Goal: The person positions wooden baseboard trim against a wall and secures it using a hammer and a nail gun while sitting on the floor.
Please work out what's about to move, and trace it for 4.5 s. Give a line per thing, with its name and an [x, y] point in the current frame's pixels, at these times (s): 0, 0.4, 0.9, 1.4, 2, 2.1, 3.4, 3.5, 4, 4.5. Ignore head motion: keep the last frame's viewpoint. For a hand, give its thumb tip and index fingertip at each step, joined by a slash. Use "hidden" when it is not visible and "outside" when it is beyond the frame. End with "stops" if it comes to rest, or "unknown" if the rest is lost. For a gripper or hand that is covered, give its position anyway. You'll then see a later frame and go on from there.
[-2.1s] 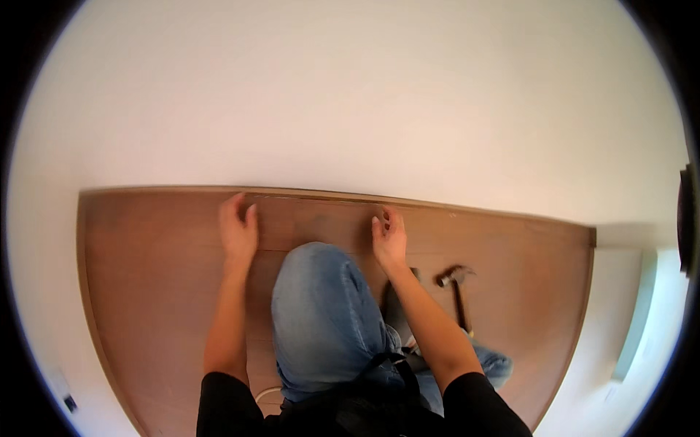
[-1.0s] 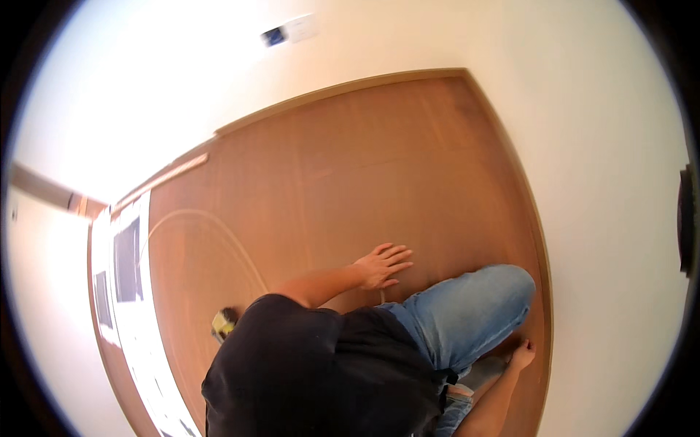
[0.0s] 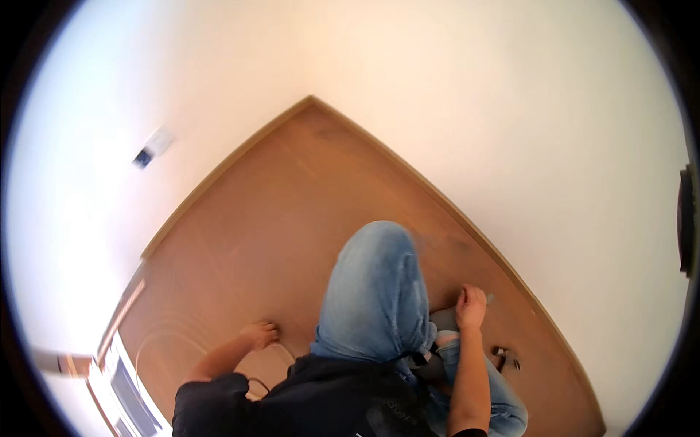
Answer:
long wooden baseboard strip: [432, 190] [432, 190] [414, 178] [415, 176] [417, 175] [416, 175] [427, 192] stops
left hand: [282, 344]/[283, 336] [419, 215]/[424, 204] [443, 217]/[449, 209] [444, 212]/[449, 206] [449, 215]/[451, 209] [450, 214]/[450, 210] [439, 208]/[442, 206] stops
right hand: [468, 292]/[468, 287] [471, 241]/[476, 227] [464, 232]/[470, 223] [462, 229]/[467, 222] [462, 224]/[468, 225] [462, 223]/[469, 225] [452, 226]/[455, 222] [453, 226]/[456, 222] stops

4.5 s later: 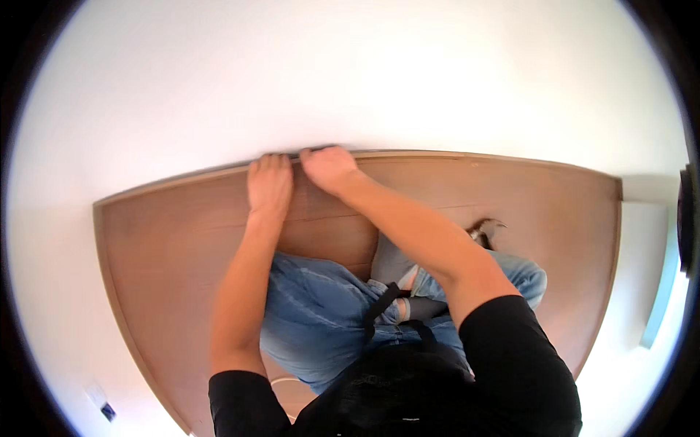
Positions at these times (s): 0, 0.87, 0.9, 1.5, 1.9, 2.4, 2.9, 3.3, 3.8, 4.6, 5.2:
long wooden baseboard strip: [243, 168] [247, 170] [249, 171] [252, 148] [262, 137] [223, 149] [235, 173] [269, 185] [260, 162] [259, 165] [310, 166]
left hand: [279, 170]/[280, 161] [288, 166]/[289, 165] [290, 166]/[291, 165] [312, 154]/[309, 148] [332, 145]/[332, 142] [330, 119]/[330, 120] [308, 170]/[306, 171] [311, 183]/[311, 175] [310, 171]/[310, 173] [317, 175]/[313, 173] [305, 176]/[299, 166]
right hand: [313, 164]/[314, 159] [321, 166]/[324, 162] [323, 166]/[326, 162] [354, 147]/[353, 136] [354, 141]/[352, 129] [333, 149]/[332, 141] [360, 170]/[361, 160] [348, 191]/[349, 177] [461, 174]/[458, 170] [459, 168]/[457, 165] [429, 161]/[424, 171]

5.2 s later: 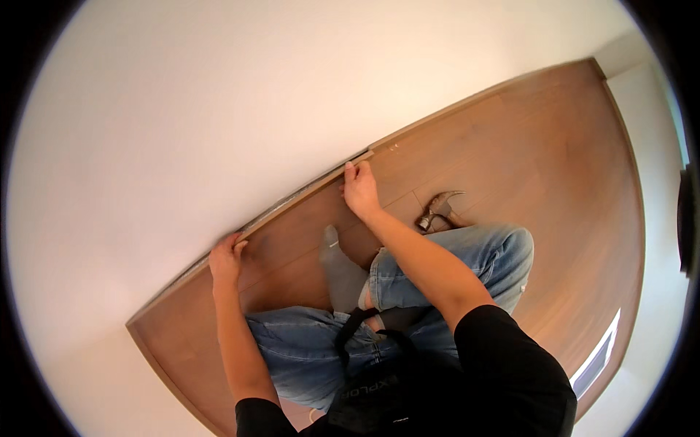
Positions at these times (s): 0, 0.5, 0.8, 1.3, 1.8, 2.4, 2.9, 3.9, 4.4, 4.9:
left hand: [245, 242]/[238, 236] [238, 252]/[230, 245] [234, 251]/[227, 246] [233, 247]/[224, 242] [234, 246]/[226, 241] [232, 246]/[224, 241] [233, 242]/[224, 236] [197, 257]/[205, 258] [202, 255]/[207, 256] [207, 252]/[212, 252]
right hand: [348, 165]/[351, 175] [335, 172]/[341, 179] [334, 170]/[341, 177] [333, 168]/[340, 176] [334, 167]/[339, 175] [332, 166]/[338, 176] [332, 165]/[338, 175] [354, 153]/[349, 166] [362, 163]/[382, 147] [352, 170]/[380, 147]

